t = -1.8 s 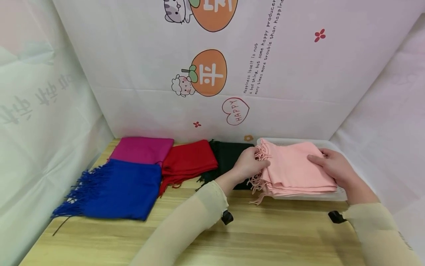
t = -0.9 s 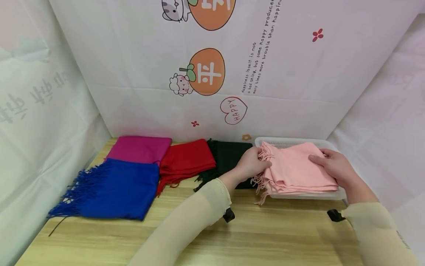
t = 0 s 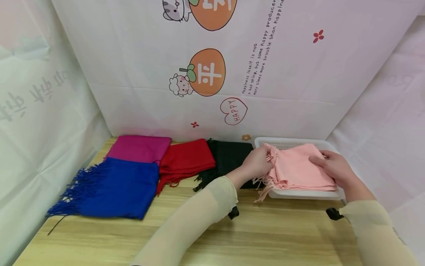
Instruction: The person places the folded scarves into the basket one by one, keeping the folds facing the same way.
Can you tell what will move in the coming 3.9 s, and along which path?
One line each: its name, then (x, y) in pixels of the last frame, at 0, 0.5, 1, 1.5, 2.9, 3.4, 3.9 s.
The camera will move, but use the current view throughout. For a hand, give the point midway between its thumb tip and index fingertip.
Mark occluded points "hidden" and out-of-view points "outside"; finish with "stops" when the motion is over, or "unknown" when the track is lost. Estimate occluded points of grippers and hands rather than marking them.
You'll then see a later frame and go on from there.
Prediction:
light pink fringed scarf: (299, 168) (300, 167) (301, 176) (302, 175) (307, 177) stops
left hand: (276, 159) (278, 161) (280, 167) (282, 168) (284, 176) stops
right hand: (317, 154) (317, 155) (320, 158) (321, 159) (328, 162) (329, 164) (329, 167)

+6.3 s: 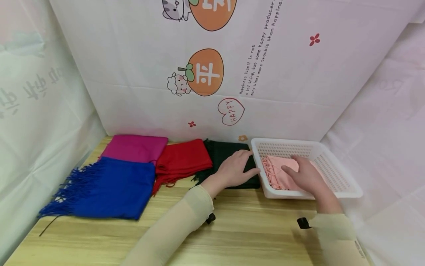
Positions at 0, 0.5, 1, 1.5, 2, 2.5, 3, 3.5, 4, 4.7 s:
left hand: (260, 161) (253, 161) (245, 162) (234, 162) (225, 162) (218, 161) (213, 160) (206, 159) (200, 159) (187, 158)
right hand: (291, 160) (285, 160) (275, 161) (268, 162) (260, 162) (255, 163) (250, 165) (246, 166) (239, 167) (226, 171)

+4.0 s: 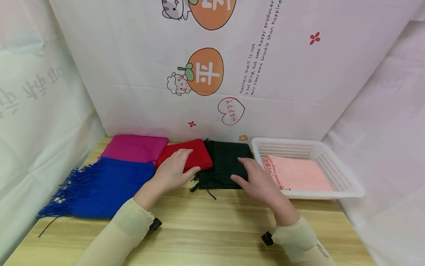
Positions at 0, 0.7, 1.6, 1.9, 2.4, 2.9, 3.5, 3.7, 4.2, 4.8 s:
left hand: (200, 159) (188, 158) (176, 157) (171, 157) (165, 157) (155, 155) (148, 156) (144, 157) (137, 157) (129, 159)
right hand: (240, 167) (227, 171) (211, 173) (206, 175) (198, 179) (191, 182) (183, 185) (180, 186) (174, 188) (167, 189)

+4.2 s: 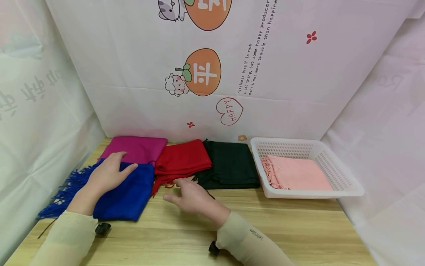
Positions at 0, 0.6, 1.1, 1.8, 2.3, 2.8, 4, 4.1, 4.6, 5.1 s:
left hand: (136, 158) (128, 160) (120, 159) (109, 163) (107, 166) (107, 167) (103, 174) (103, 174) (102, 174) (102, 177)
right hand: (173, 189) (166, 189) (162, 189) (156, 193) (153, 195) (150, 195) (143, 190) (142, 189) (140, 187) (141, 184)

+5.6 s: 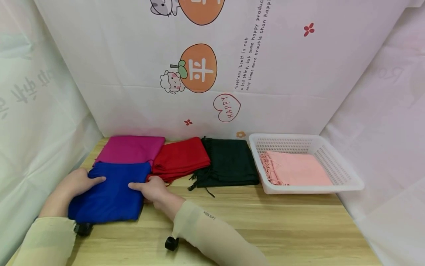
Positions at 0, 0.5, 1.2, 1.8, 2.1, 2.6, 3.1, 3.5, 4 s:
royal blue fringed scarf: (108, 191) (108, 192) (107, 193) (106, 193) (109, 192) (115, 191) (121, 190) (125, 189) (130, 189)
left hand: (100, 181) (100, 180) (100, 179) (101, 179) (103, 179) (105, 177) (110, 176) (116, 176) (120, 175)
right hand: (142, 182) (138, 181) (141, 181) (135, 181) (137, 179) (142, 178) (148, 175) (152, 175) (157, 175)

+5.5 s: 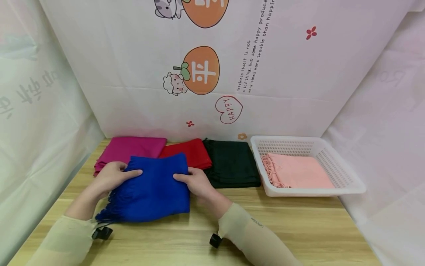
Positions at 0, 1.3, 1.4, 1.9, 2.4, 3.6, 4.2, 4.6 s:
royal blue fringed scarf: (150, 188) (171, 180) (172, 179) (181, 176) (189, 174) (212, 170) (221, 167) (229, 164)
left hand: (136, 174) (154, 167) (156, 166) (165, 163) (172, 162) (194, 157) (203, 154) (209, 151)
right hand: (178, 173) (197, 167) (199, 166) (206, 164) (214, 162) (234, 157) (244, 154) (250, 151)

